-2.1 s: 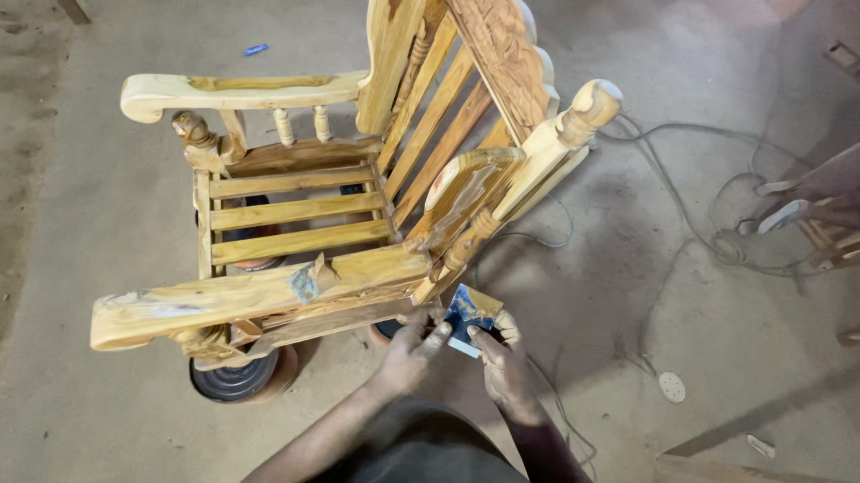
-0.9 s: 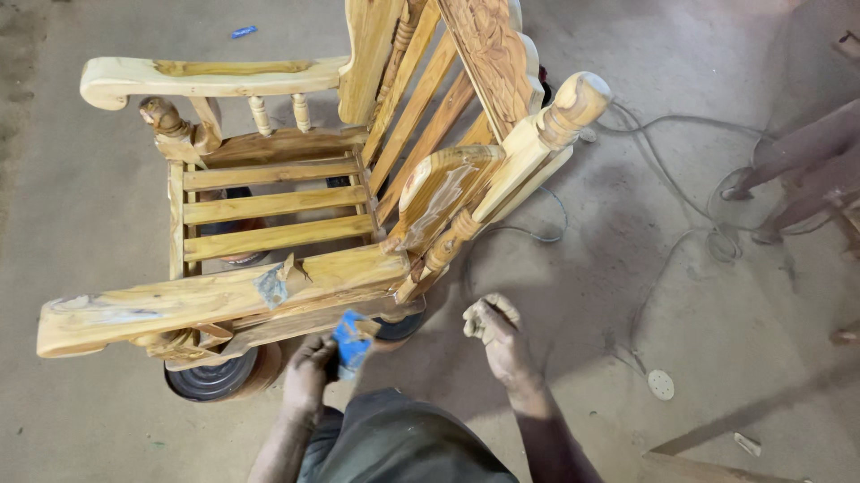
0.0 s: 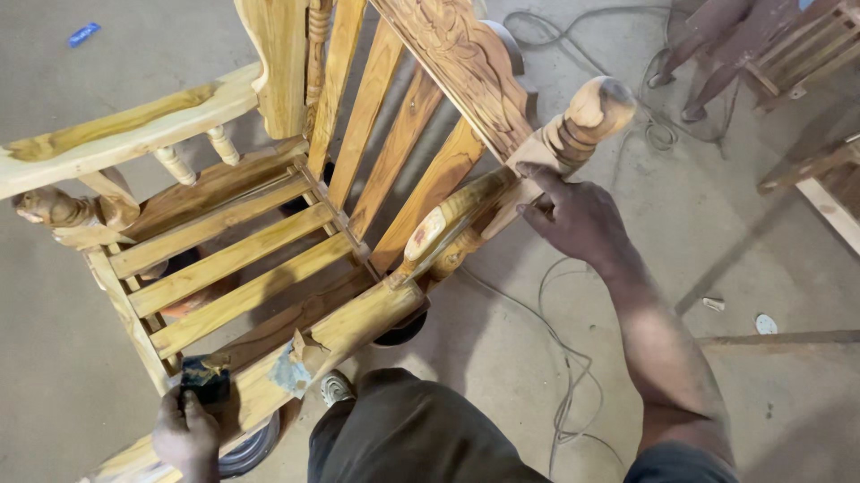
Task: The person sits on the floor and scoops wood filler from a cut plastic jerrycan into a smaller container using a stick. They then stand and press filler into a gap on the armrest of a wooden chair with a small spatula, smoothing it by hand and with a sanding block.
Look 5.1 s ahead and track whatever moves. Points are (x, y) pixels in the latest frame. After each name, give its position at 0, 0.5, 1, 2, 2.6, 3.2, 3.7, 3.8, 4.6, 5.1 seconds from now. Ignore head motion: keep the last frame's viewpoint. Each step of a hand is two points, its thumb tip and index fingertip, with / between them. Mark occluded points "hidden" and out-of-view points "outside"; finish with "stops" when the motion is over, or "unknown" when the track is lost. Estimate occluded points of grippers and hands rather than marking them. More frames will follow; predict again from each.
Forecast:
left hand: (188, 384)/(181, 380) (192, 385)/(185, 381) (194, 386)/(186, 383) (195, 383)/(186, 381) (196, 383)/(188, 381) (194, 381)/(186, 380) (196, 382)/(188, 380) (196, 382)/(188, 379) (202, 383)/(192, 377) (205, 383)/(194, 375)
right hand: (524, 210)/(526, 169) (489, 238)/(527, 178) (497, 234)/(524, 178) (490, 229)/(514, 183) (504, 214)/(515, 168) (471, 237)/(504, 194) (453, 261)/(476, 219) (450, 264)/(475, 222) (475, 237)/(499, 188) (466, 260)/(475, 210)

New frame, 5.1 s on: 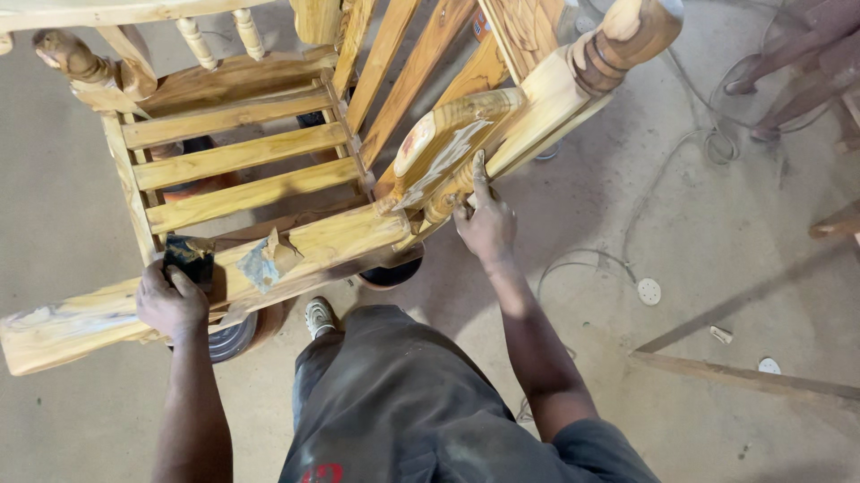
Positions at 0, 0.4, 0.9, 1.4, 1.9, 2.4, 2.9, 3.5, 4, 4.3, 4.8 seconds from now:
right hand: (462, 208)/(482, 153) (458, 212)/(480, 159) (528, 181)/(529, 172) (537, 144)/(533, 118) (514, 151)/(530, 100) (516, 136)/(530, 89) (496, 172)/(525, 112) (509, 153)/(544, 98) (512, 137)/(528, 91) (519, 142)/(538, 89) (502, 167)/(552, 114)

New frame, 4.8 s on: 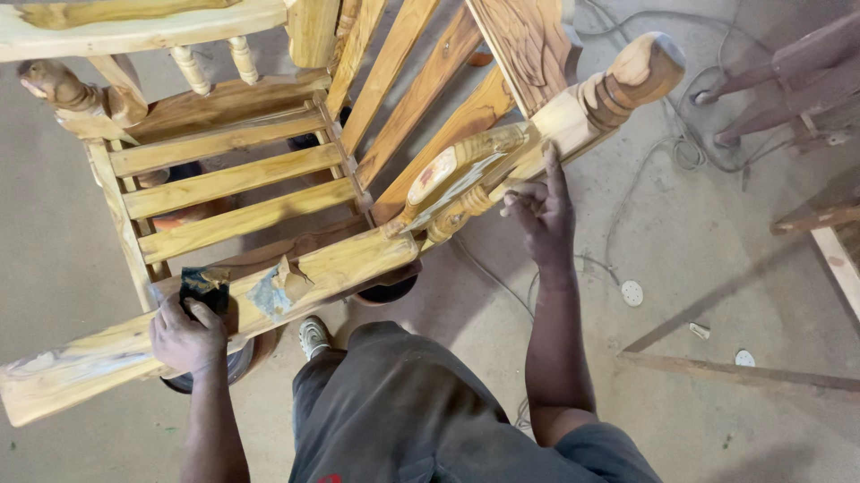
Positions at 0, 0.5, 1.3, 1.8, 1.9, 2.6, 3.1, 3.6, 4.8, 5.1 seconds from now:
blue plastic scraper card with wood filler: (204, 290) (206, 289) (208, 290) (209, 292) (210, 292) (214, 292) (214, 295) (211, 295) (459, 377) (464, 377)
left hand: (190, 289)/(177, 286) (192, 288)/(178, 288) (194, 288)/(181, 288) (196, 291)/(184, 290) (197, 292)/(184, 291) (196, 297)/(189, 296) (196, 293)/(189, 296) (194, 297)/(186, 293) (441, 359)/(449, 353) (447, 360)/(455, 356)
right hand: (510, 196)/(555, 144) (479, 188)/(542, 142) (495, 194)/(541, 142) (505, 193)/(552, 146) (509, 190)/(553, 142) (484, 208)/(537, 162) (465, 216)/(516, 180) (452, 224)/(497, 185) (498, 402)/(478, 353) (501, 411)/(485, 364)

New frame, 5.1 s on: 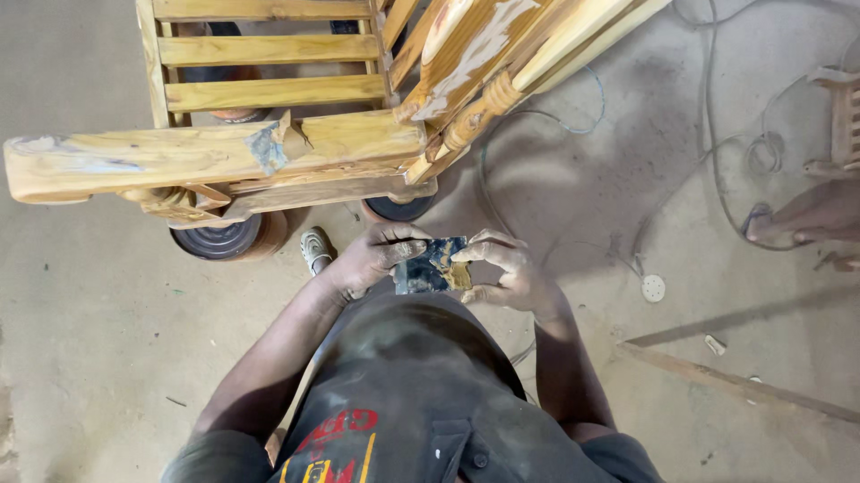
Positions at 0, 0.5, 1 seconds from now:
blue plastic scraper card with wood filler: (433, 266) (249, 167) (141, 166)
left hand: (420, 246)/(432, 248) (221, 175)/(231, 174) (120, 163)/(120, 159)
right hand: (461, 304)/(457, 255) (490, 173)/(489, 174) (477, 115)/(524, 81)

